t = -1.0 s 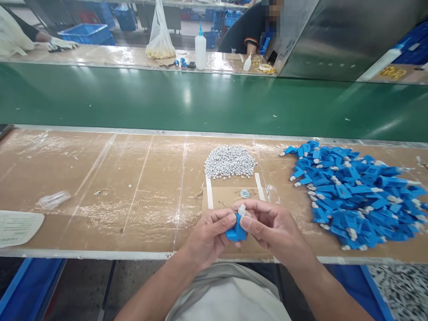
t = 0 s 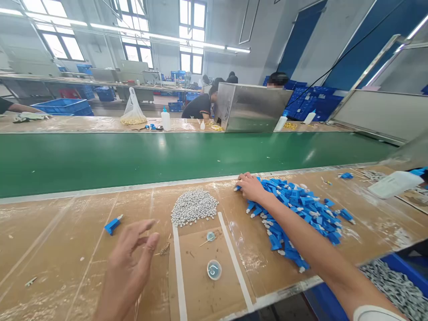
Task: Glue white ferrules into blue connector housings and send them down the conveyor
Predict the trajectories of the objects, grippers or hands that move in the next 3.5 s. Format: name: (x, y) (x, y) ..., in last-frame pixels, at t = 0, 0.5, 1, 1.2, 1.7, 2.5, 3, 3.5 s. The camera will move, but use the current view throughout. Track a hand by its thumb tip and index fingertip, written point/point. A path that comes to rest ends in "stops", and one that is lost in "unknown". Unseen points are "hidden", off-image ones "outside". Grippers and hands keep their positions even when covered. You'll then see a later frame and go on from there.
blue connector housing with white tip: hidden (213, 248) (191, 269) (189, 268) (188, 267) (207, 275) stops
thin wooden glue applicator stick: hidden hidden hidden hidden (217, 270) (216, 263) (211, 263) (209, 262)
left hand: (156, 234)/(154, 223) (215, 255)/(213, 237) (188, 260)/(192, 263) (188, 259)/(191, 262) (186, 260)/(190, 260) (203, 268)/(213, 269) (204, 270)/(214, 271) (203, 269)/(211, 271)
right hand: (238, 188)/(235, 184) (209, 255)/(210, 239) (227, 265)/(226, 260) (215, 264)/(213, 259) (222, 272)/(217, 275) (226, 260)/(223, 261) (219, 262)/(216, 263) (216, 263)/(213, 265)

